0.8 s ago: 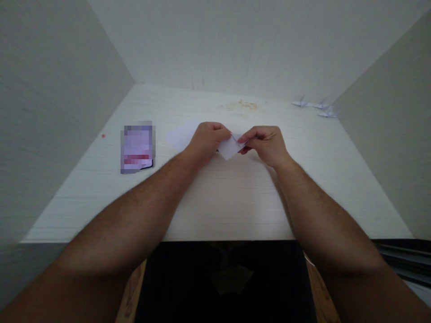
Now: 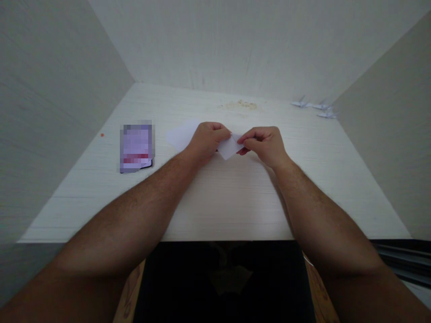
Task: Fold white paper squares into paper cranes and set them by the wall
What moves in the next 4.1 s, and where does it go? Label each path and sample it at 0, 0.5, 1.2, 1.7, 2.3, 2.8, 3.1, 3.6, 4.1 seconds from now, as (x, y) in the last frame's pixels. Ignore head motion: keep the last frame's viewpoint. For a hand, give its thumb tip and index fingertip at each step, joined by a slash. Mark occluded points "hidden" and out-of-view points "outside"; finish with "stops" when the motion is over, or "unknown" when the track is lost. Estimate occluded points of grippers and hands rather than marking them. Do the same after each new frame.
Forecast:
left hand: (230, 136)/(228, 138) (235, 136)/(231, 139) (236, 138)/(232, 143) (236, 141)/(234, 145) (229, 133)/(226, 137) (232, 135)/(228, 139) stops
right hand: (241, 142)/(239, 142) (242, 142)/(239, 143) (239, 139)/(241, 138) (238, 142)/(242, 146) (247, 139)/(248, 141) (246, 133)/(248, 135) (245, 135)/(247, 139) (241, 141)/(242, 144) (241, 136)/(244, 139)

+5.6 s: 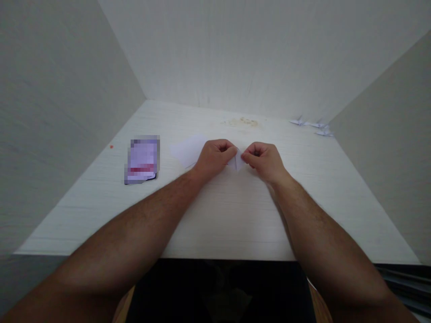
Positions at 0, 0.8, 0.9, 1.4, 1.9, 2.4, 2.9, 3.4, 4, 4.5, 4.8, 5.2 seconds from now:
folded white paper: (238, 160) (242, 146) (241, 148) (239, 154) (242, 146) (239, 153) stops
left hand: (235, 149)/(234, 156) (241, 157)/(237, 161) (234, 150)/(236, 149) (239, 150)/(242, 141) (236, 147)/(232, 146) (235, 149)/(233, 145) (235, 151)/(232, 145) (238, 148)/(232, 144) (238, 147)/(234, 141) (238, 145)/(234, 147) stops
right hand: (241, 155)/(245, 159) (249, 144)/(252, 149) (248, 145)/(252, 150) (243, 153)/(248, 158) (241, 149)/(241, 152) (240, 152)/(236, 146) (245, 155)/(241, 153) (244, 157)/(241, 155) (239, 149)/(241, 154) (239, 150)/(240, 157) (238, 152)/(240, 159) (238, 153)/(240, 161)

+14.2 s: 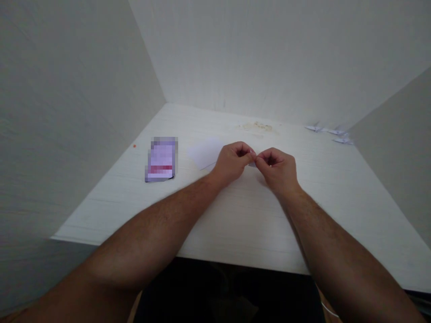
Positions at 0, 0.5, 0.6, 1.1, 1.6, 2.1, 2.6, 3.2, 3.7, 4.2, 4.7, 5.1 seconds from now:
folded white paper: (253, 161) (241, 146) (238, 145) (249, 154) (252, 153) (251, 154) (235, 140) (253, 160) (239, 147) (250, 161) (250, 159) (251, 156)
left hand: (256, 155)/(253, 156) (238, 140)/(237, 143) (236, 139)/(235, 142) (250, 145)/(245, 150) (256, 155)/(246, 161) (256, 156)/(252, 156) (236, 139)/(234, 142) (256, 156)/(253, 157) (241, 144)/(239, 144) (249, 149)/(251, 153) (258, 149)/(256, 157) (255, 147)/(256, 149)
right hand: (257, 158)/(258, 164) (264, 158)/(265, 162) (269, 154)/(269, 157) (255, 158)/(258, 162) (259, 157)/(262, 162) (257, 159)/(260, 165) (260, 159)/(263, 165) (257, 159)/(259, 163) (264, 157)/(265, 162) (256, 159)/(259, 165) (254, 157)/(255, 161) (250, 158)/(253, 160)

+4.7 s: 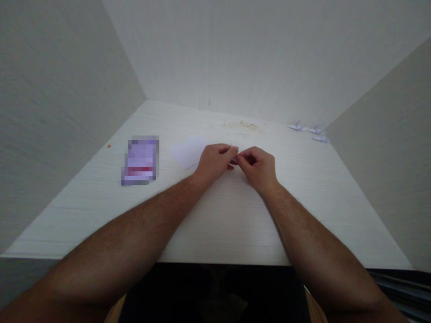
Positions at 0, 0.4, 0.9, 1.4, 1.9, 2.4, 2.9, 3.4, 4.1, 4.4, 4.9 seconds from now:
left hand: (241, 149)/(240, 157) (239, 146)/(240, 149) (239, 150)/(236, 153) (235, 150)/(230, 145) (236, 148)/(231, 147) (236, 148)/(231, 147) (235, 147)/(230, 146) (236, 149)/(235, 147) (243, 157)/(243, 149) (237, 152)/(238, 147) (238, 151)/(235, 145)
right hand: (238, 156)/(240, 161) (234, 158)/(238, 159) (245, 150)/(247, 157) (239, 155)/(241, 153) (236, 158)/(238, 157) (237, 157)/(238, 158) (237, 158)/(237, 158) (239, 154)/(239, 159) (242, 155)/(240, 155) (241, 155)/(240, 152) (244, 153)/(241, 149)

